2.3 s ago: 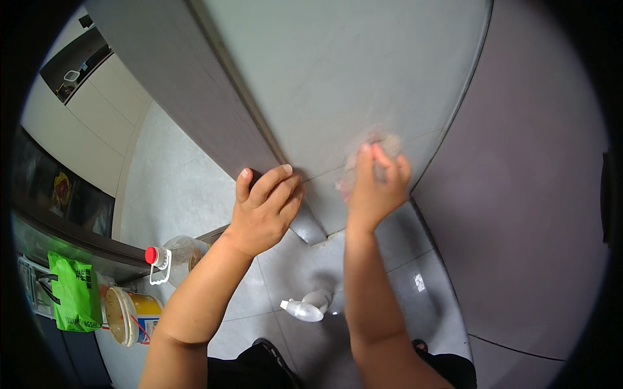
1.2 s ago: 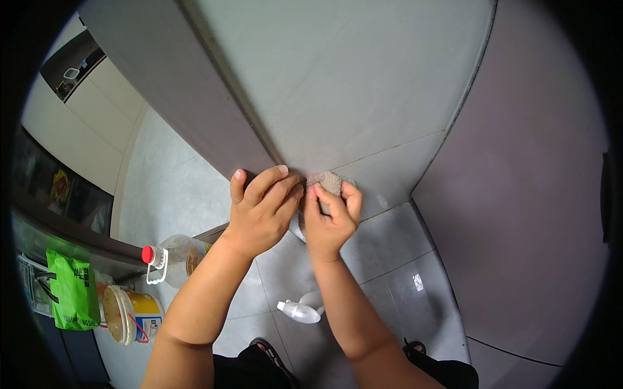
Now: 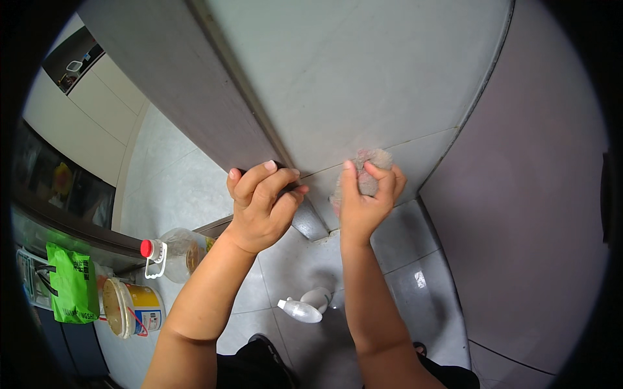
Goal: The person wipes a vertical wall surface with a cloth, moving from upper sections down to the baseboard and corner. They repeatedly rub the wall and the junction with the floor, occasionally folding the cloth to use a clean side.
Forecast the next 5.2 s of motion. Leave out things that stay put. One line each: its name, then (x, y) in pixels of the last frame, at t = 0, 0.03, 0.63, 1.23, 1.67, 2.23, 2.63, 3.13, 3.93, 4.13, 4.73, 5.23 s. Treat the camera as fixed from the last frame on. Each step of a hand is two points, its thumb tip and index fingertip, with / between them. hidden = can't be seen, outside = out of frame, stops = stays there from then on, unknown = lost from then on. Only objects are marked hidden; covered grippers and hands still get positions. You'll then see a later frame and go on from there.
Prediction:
beige and pink cleaning cloth: (366, 170) (365, 170) (365, 172) (363, 173) (343, 190) (332, 198) (340, 205) (366, 201) (401, 194) (394, 201) (393, 204) (344, 214)
left hand: (300, 185)/(292, 199) (300, 185)/(292, 199) (300, 185)/(292, 200) (300, 186)/(292, 199) (300, 188)/(292, 199) (297, 189)/(291, 201) (291, 189)/(287, 201) (289, 191)/(287, 205) (287, 192)/(285, 205) stops
right hand: (346, 167)/(366, 165) (346, 166)/(366, 165) (348, 165)/(363, 167) (342, 169)/(354, 171) (325, 189)/(332, 191) (317, 201)/(323, 198) (332, 202)/(341, 198) (375, 204)/(387, 196) (404, 190)/(417, 187) (408, 197)/(410, 197) (408, 201)/(411, 196) (348, 211)/(360, 209)

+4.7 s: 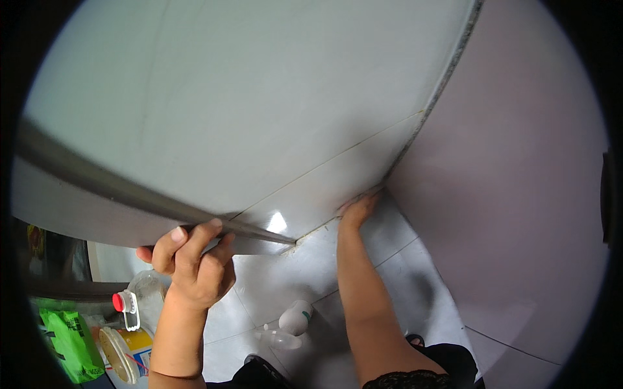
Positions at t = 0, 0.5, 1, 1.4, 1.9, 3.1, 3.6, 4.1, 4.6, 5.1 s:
beige and pink cleaning cloth: (358, 198) (304, 224) (311, 226) (310, 225) (308, 225) (303, 221) (295, 228) (297, 227) (290, 219) (294, 228)
left hand: (221, 236)/(224, 253) (225, 234)/(224, 253) (222, 234)/(224, 250) (226, 234)/(227, 248) (248, 233)/(254, 236) (249, 235)/(253, 238) (250, 236)/(253, 239) (248, 236)/(253, 241) (248, 244)/(249, 249) (249, 245)/(250, 249)
right hand: (374, 193)/(378, 186) (307, 222)/(321, 214) (309, 226)/(322, 218) (313, 220)/(326, 215) (312, 213)/(325, 210) (299, 217)/(315, 211) (295, 221)/(310, 215) (299, 219)/(312, 215) (283, 225)/(278, 217) (286, 233)/(278, 227)

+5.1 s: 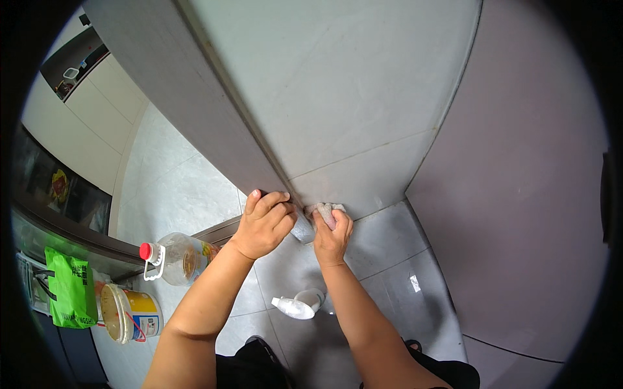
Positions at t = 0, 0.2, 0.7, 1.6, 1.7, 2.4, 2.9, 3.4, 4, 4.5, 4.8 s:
beige and pink cleaning cloth: (326, 212) (324, 189) (327, 200) (313, 184) (313, 188) (346, 179) (351, 205) (355, 212) (356, 211) (359, 211) (365, 209)
right hand: (319, 216)/(313, 208) (316, 200)/(309, 191) (318, 208)/(312, 199) (306, 194)/(302, 185) (303, 197)/(295, 186) (323, 185)/(336, 173) (346, 202)/(361, 193) (355, 214)/(368, 208) (361, 206)/(369, 203) (367, 204)/(367, 201) (372, 204)/(372, 200)

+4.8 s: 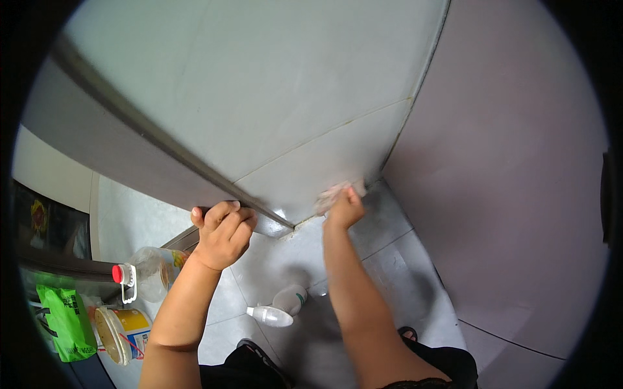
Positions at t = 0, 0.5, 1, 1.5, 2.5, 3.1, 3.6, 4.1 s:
beige and pink cleaning cloth: (340, 194) (335, 193) (336, 192) (297, 211) (302, 203) (290, 207) (302, 197) (305, 183)
right hand: (346, 187)/(346, 184) (341, 186)/(342, 182) (343, 187)/(344, 182) (307, 203)/(305, 199) (303, 199)/(306, 196) (294, 197)/(295, 194) (288, 197)/(293, 194) (291, 186)/(296, 180)

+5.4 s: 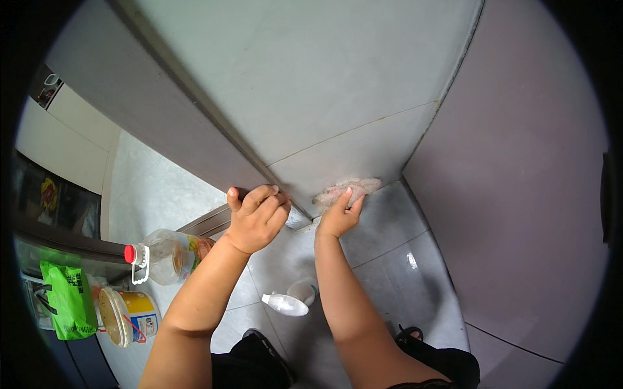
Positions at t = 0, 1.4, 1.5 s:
beige and pink cleaning cloth: (346, 190) (331, 208) (331, 208)
right hand: (347, 190)/(360, 192) (336, 198)/(349, 199) (334, 197)/(347, 198)

